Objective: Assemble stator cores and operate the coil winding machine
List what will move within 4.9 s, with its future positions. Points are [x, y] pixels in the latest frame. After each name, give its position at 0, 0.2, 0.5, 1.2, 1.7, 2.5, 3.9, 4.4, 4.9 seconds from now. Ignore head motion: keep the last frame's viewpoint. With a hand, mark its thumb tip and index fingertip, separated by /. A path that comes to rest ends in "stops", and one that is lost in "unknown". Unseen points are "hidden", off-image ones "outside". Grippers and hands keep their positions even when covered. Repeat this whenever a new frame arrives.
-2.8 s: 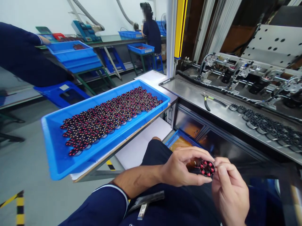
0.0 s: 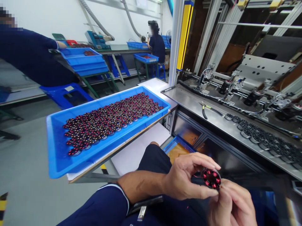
stator wound with red wire: [211, 179] [211, 177] [213, 175] [214, 177] [215, 177] [214, 181] [213, 177] [209, 178] [204, 179]
left hand: [219, 202]/[218, 171] [217, 209]/[213, 162] [209, 187]/[213, 171] [196, 199]/[201, 165] [211, 188]/[211, 172] [214, 200]/[216, 176] [210, 194]/[212, 173] unknown
right hand: [220, 190]/[217, 190] [221, 185]/[217, 184] [223, 182]/[220, 182] [226, 184]/[222, 186] [227, 188]/[224, 188] [218, 176]/[213, 177] [228, 195]/[222, 189] unknown

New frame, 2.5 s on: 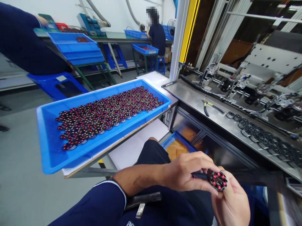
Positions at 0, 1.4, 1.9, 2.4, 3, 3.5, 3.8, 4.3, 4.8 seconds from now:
stator wound with red wire: [218, 180] [217, 177] [215, 178] [211, 179] [214, 183] [220, 191] [223, 170] [224, 178] [220, 162]
right hand: [221, 174]/[216, 175] [231, 194]/[227, 188] unknown

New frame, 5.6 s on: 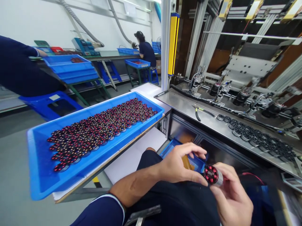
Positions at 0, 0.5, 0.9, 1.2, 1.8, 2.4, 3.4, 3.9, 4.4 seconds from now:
stator wound with red wire: [213, 175] [209, 173] [208, 173] [208, 172] [203, 173] [196, 174] [169, 141] [175, 147] [192, 158]
green and black wire cutters: [199, 111] [199, 111] [199, 111] [199, 111] [199, 111] [199, 111] [199, 110] [201, 135] [203, 186]
left hand: [209, 193]/[209, 153] [217, 193]/[216, 165] [216, 195]/[216, 168] [206, 176]/[219, 169] [200, 177]/[216, 169] [196, 178]/[207, 173] [173, 149]/[173, 136] [178, 156]/[179, 141] [197, 171]/[197, 154]
right hand: [212, 182]/[215, 169] [214, 189]/[218, 184] [218, 184]/[218, 190] [220, 187]/[220, 185] [212, 182]/[209, 180] [205, 187]/[203, 181] [195, 113]/[199, 110] unknown

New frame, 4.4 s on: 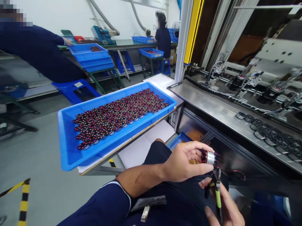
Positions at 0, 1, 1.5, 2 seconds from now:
left hand: [214, 172]/[214, 153] [211, 163]/[214, 156] [211, 167]/[214, 160] [211, 170]/[214, 163]

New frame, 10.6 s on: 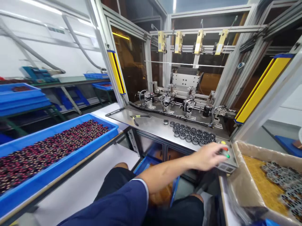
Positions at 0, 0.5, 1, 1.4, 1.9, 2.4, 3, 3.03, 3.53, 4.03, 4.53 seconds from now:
bare metal stator core: [166, 122] [161, 123] outside outside outside outside outside outside outside outside outside
left hand: [227, 156]/[228, 146] [166, 116]/[166, 117] outside unknown

